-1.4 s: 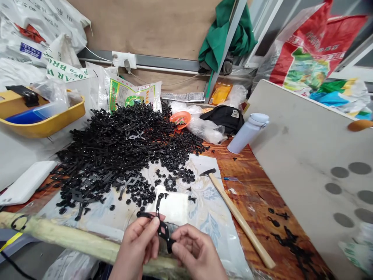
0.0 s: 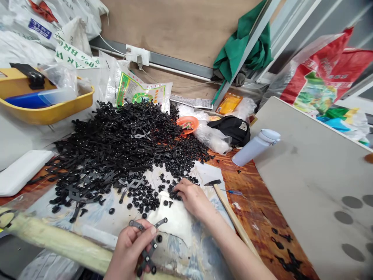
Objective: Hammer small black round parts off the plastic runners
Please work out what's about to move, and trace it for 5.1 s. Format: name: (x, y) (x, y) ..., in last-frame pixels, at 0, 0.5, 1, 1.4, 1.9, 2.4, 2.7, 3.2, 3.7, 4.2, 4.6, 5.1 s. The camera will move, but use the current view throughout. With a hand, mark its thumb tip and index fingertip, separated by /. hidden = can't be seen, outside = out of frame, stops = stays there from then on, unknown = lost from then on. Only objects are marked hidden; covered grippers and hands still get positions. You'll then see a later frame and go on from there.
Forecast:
black plastic runner: (148, 244) (146, 245) (146, 245) (148, 244) (147, 242) (149, 241) (155, 241) (157, 240) (157, 243) stops
hammer with wooden handle: (236, 223) (236, 223) (236, 223) (236, 223) (236, 223) (231, 219) (237, 221) (233, 224) (233, 223) (228, 247) (219, 252) (218, 244)
left hand: (157, 223)/(152, 234) (155, 222)/(151, 235) (155, 224)/(151, 235) (156, 224)/(151, 235) (154, 223)/(151, 231) (155, 220)/(149, 226) (162, 220)/(152, 224) (165, 221)/(153, 222) (166, 222)/(153, 225) (166, 223)/(155, 228) stops
right hand: (182, 192)/(175, 191) (176, 210)/(175, 217) (175, 203)/(171, 205) (174, 201)/(171, 204) (173, 213)/(171, 217) (222, 199)/(221, 198) (225, 199)/(219, 200) (218, 200)/(211, 197) (218, 200)/(211, 198) (208, 224)/(195, 208) (195, 232)/(184, 216) (200, 223)/(188, 209)

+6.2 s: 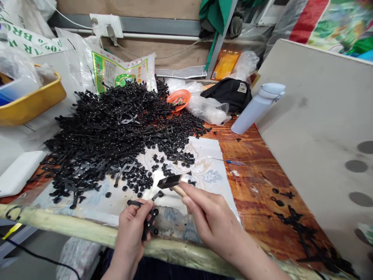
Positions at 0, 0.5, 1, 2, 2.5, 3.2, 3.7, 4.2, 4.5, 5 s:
black plastic runner: (149, 218) (147, 216) (145, 214) (143, 212) (145, 213) (145, 211) (147, 211) stops
hammer with wooden handle: (205, 215) (207, 216) (207, 213) (211, 216) (212, 217) (245, 203) (243, 202) (243, 202) (243, 202) (236, 202)
right hand: (187, 201)/(175, 185) (183, 198)/(171, 187) (184, 198)/(171, 187) (191, 196)/(178, 183) (191, 197)/(179, 184) (217, 174)/(214, 164) (168, 197)/(162, 196) (167, 197)/(162, 195) (166, 196)/(161, 194) (221, 184)/(223, 181)

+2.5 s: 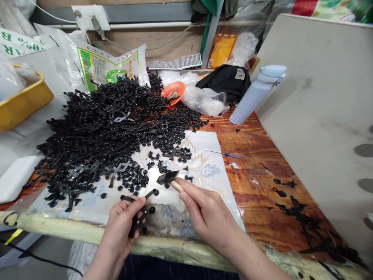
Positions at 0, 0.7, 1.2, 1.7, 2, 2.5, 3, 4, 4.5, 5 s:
hammer with wooden handle: (206, 215) (243, 197) (241, 196) (241, 196) (241, 196) (234, 196) (203, 219) (199, 216) (206, 196) (231, 187)
left hand: (147, 196)/(140, 208) (144, 196)/(146, 202) (146, 197)/(147, 202) (147, 198)/(147, 202) (146, 198)/(145, 202) (151, 197)/(143, 204) (149, 197)/(142, 207) (146, 198)/(143, 206) (146, 198)/(141, 205) (148, 196)/(135, 208)
right hand: (184, 195)/(172, 182) (214, 168)/(211, 158) (163, 196)/(157, 195) (162, 195)/(157, 193) (161, 195)/(156, 193) (218, 178)/(221, 175) (196, 212)/(178, 190) (192, 210)/(172, 189) (195, 184)/(187, 172) (212, 171)/(211, 161)

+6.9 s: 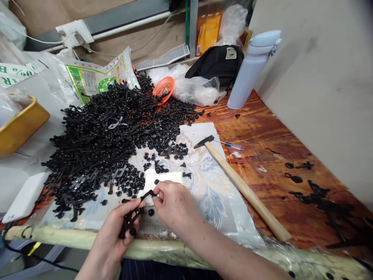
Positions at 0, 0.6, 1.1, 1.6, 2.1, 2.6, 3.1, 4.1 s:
black plastic runner: (134, 214) (136, 215) (133, 218) (133, 219) (132, 214) (133, 210) (135, 206) (140, 205)
hammer with wooden handle: (242, 186) (242, 186) (241, 186) (200, 218) (204, 209) (197, 214) (198, 205) (205, 207)
left hand: (138, 199)/(143, 204) (144, 199)/(136, 209) (144, 200)/(128, 214) (142, 200)/(133, 212) (140, 201)/(135, 209) (142, 201)/(133, 208) (141, 202)/(132, 208) (141, 200)/(138, 203)
right hand: (161, 198)/(155, 198) (161, 198)/(155, 197) (220, 168)/(224, 163) (186, 209)/(170, 196) (187, 206)/(167, 187) (189, 208)/(167, 191) (191, 206)/(169, 188) (191, 204)/(178, 189)

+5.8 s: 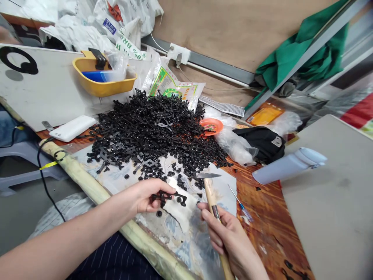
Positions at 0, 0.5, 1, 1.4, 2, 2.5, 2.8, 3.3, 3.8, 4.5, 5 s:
black plastic runner: (166, 198) (156, 203) (157, 201) (162, 199) (174, 218) (170, 211) (170, 208) (172, 208) (172, 207) (172, 208) (169, 207)
hammer with wooden handle: (219, 229) (216, 243) (206, 241) (225, 236) (198, 239) (216, 236) (213, 241) (215, 243) (214, 243) (217, 243) (239, 241)
left hand: (171, 192)/(171, 197) (164, 197)/(160, 198) (166, 196)/(159, 196) (171, 190)/(168, 196) (178, 221)/(172, 221) (177, 203)/(170, 210) (180, 200)/(173, 207) (184, 201)/(173, 208) stops
right hand: (202, 210)/(199, 208) (210, 235)/(204, 208) (201, 233)/(193, 209) (220, 217)/(213, 206) (182, 227)/(183, 219) (211, 221)/(200, 213) (208, 225)/(198, 214) (210, 224)/(198, 219) (210, 225)/(200, 224) (213, 226)/(201, 221) (224, 230)/(219, 202)

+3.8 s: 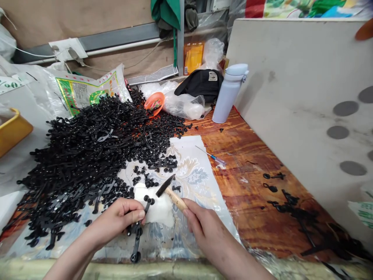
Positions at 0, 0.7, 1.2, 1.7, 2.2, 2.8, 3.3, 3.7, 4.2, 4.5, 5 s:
black plastic runner: (138, 228) (139, 228) (135, 230) (133, 232) (134, 240) (137, 220) (134, 221) (137, 217) (138, 216) stops
hammer with wooden handle: (196, 224) (197, 223) (199, 219) (190, 223) (187, 207) (172, 223) (188, 220) (187, 219) stops
left hand: (147, 212)/(141, 226) (148, 213)/(141, 228) (148, 213)/(141, 227) (145, 215)/(140, 228) (145, 228)/(141, 241) (141, 223)/(144, 229) (136, 206)/(129, 228) (140, 203)/(134, 222) stops
right hand: (185, 210)/(180, 214) (186, 211)/(178, 211) (187, 214)/(169, 191) (184, 218)/(168, 198) (162, 215)/(165, 204) (149, 226)/(160, 218) (179, 210)/(177, 214) (180, 211)/(177, 216) (180, 210)/(177, 214) (180, 211)/(175, 209) (177, 211)/(160, 188)

